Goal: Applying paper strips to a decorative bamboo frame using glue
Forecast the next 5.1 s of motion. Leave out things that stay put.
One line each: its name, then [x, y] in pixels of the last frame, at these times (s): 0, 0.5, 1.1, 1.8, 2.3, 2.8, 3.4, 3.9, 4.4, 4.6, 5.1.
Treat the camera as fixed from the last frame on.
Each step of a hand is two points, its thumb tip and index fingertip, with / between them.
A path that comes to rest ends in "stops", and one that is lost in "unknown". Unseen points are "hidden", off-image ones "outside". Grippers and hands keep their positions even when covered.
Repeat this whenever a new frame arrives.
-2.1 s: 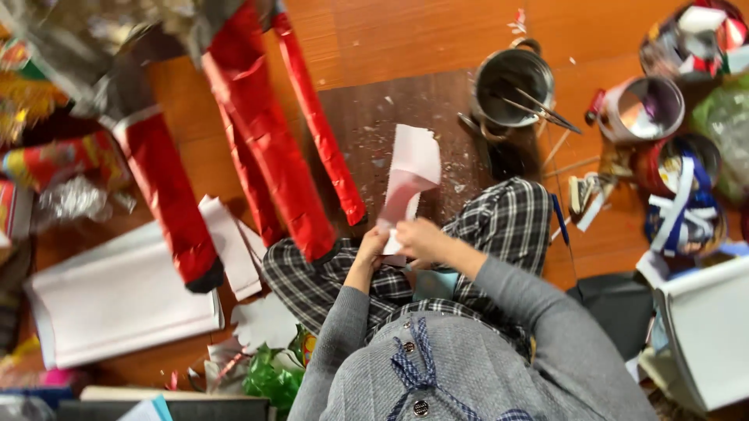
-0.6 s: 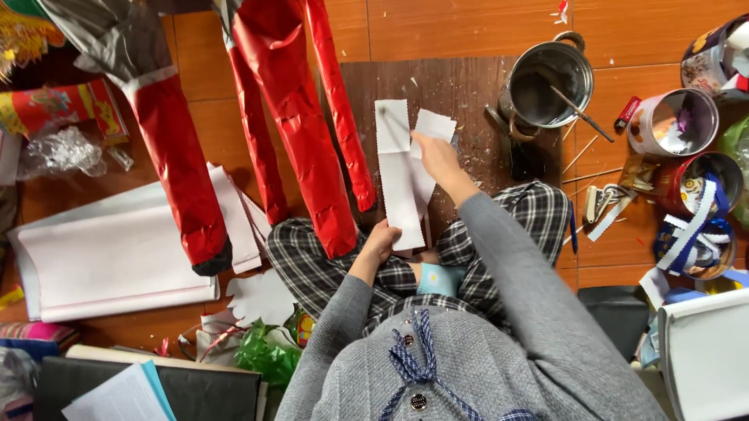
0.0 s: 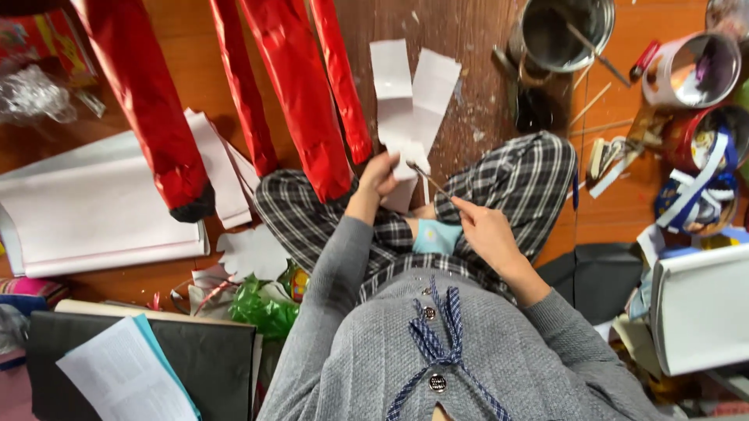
bamboo horse frame with red legs: [217, 18] [217, 18] [217, 18] [217, 18] [217, 18] [217, 18] [217, 18] outside outside outside outside
red and white paper strip: [396, 113] [397, 112] [392, 129] [397, 139] [394, 141] [395, 142] [431, 107] [488, 106] [525, 37] [517, 35] [364, 61]
thin glue stick: [435, 185] [449, 190] [386, 73] [410, 103] [546, 59] [545, 101] stops
left hand: [402, 154]/[405, 150] [397, 158]/[399, 153] [396, 178]/[399, 172] [402, 181]/[401, 176] [402, 191]/[403, 177] [400, 183]/[407, 169] [410, 133]/[423, 124] [310, 164]/[281, 81] [324, 257]/[314, 160] [318, 271]/[313, 177] [319, 190]/[320, 167]
right hand: [460, 217]/[448, 200] [464, 213]/[454, 198] [403, 109]/[394, 95] [429, 118]/[421, 106] [556, 59]/[540, 54] [499, 64]/[470, 100] [451, 130]/[459, 104] [507, 121]/[511, 86] [594, 21]/outside [526, 40]/[532, 23] [382, 80]/[379, 65]

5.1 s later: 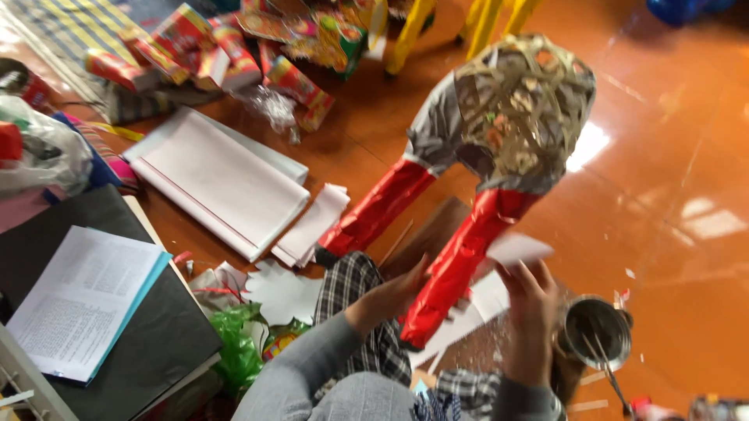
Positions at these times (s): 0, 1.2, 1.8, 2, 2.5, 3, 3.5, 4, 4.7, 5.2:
bamboo horse frame with red legs: [480, 161] [481, 133] [481, 133] [481, 133] [481, 133] [481, 133] [481, 133] [477, 142] [478, 140] [472, 140]
red and white paper strip: [515, 249] [502, 151] [493, 141] [496, 140] [504, 141] [511, 151] [512, 151] [510, 158] [517, 154] [507, 148]
left hand: [433, 287]/[453, 275] [500, 153]/[489, 151] [481, 150]/[488, 146] [488, 146]/[498, 145] [502, 149]/[500, 167] [529, 188]/[533, 144] [520, 199]/[539, 163] [507, 219]/[524, 180] [473, 310]/[463, 239] [455, 304]/[450, 244]
right hand: [518, 264]/[520, 257] [525, 173]/[524, 185] [511, 156]/[499, 158] [489, 157]/[495, 148] [524, 166]/[525, 155] [516, 175]/[534, 158] [538, 165]/[533, 175] [536, 168]/[520, 163] [562, 163]/[568, 163] [495, 141]/[554, 113]

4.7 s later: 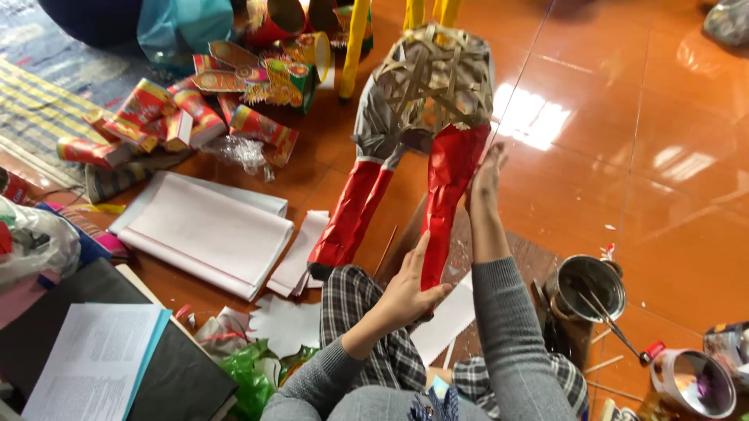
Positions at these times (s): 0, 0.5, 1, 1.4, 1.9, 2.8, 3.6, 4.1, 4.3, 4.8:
red and white paper strip: [447, 320] [447, 320] [467, 302] [467, 283] [460, 304] [443, 315] [437, 321] [447, 304] [456, 294] [453, 307]
thin glue stick: [592, 308] [592, 308] [592, 308] [592, 308] [592, 308] [608, 327] [550, 309] [515, 301] [501, 297] [465, 288]
left hand: [451, 291]/[427, 229] [433, 290]/[418, 237] [427, 299]/[425, 302] [431, 317]/[432, 324] [443, 333]/[429, 320] [424, 327]/[425, 326] [427, 308]/[417, 302] [424, 280]/[411, 279] [424, 293]/[409, 293] [443, 345]/[428, 342]
right hand: [499, 141]/[508, 140] [438, 136]/[476, 99] [431, 333]/[444, 317] [445, 316]/[452, 318] [463, 326]/[462, 325] [575, 337]/[577, 333] [546, 329]/[538, 326] [529, 317]/[529, 313] [509, 320]/[509, 315] [483, 319]/[477, 309]

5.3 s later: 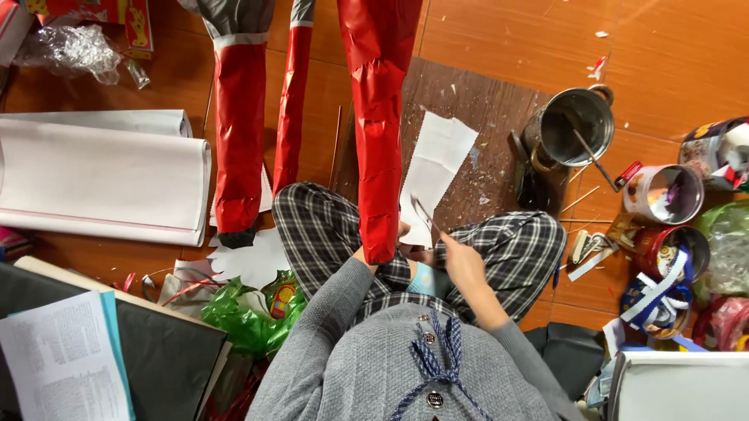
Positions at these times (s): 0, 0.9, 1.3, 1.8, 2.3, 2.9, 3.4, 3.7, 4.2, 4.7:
red and white paper strip: [426, 181] [426, 174] [423, 182] [426, 191] [424, 190] [426, 194] [365, 218] [319, 228] [323, 99] [346, 28]
thin glue stick: [426, 216] [481, 203] [448, 144] [512, 149] [564, 153] [573, 195] stops
left hand: [406, 242]/[405, 225] [420, 206]/[418, 184] [411, 229]/[411, 207] [414, 229]/[415, 212] [413, 226]/[415, 218] [415, 182]/[423, 172] [349, 193]/[384, 184] [299, 169]/[327, 157] [212, 85]/[232, 75] [234, 49]/[235, 48]
right hand: [452, 244]/[445, 231] [488, 237]/[481, 218] [453, 174]/[444, 158] [507, 187]/[513, 169] [579, 164]/[563, 153] [423, 225]/[420, 213] [378, 251]/[381, 244] [339, 309]/[339, 305] [379, 125]/[373, 132] outside

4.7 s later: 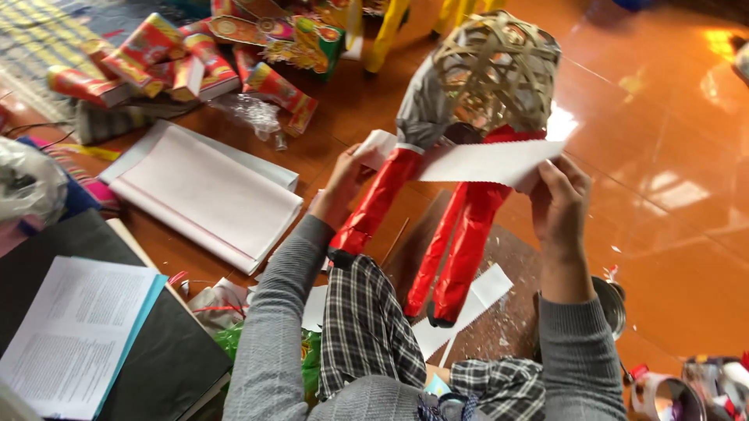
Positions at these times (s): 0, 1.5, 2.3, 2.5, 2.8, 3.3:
red and white paper strip: [462, 161] [451, 143] [454, 144] stops
left hand: [379, 148]/[376, 149] [424, 133]/[420, 132] [441, 117]/[448, 104] [443, 120]/[444, 118] [449, 114]/[450, 117] [464, 114]/[455, 117]
right hand: [543, 164]/[535, 165] [482, 147]/[484, 156] [483, 146]/[483, 154] stops

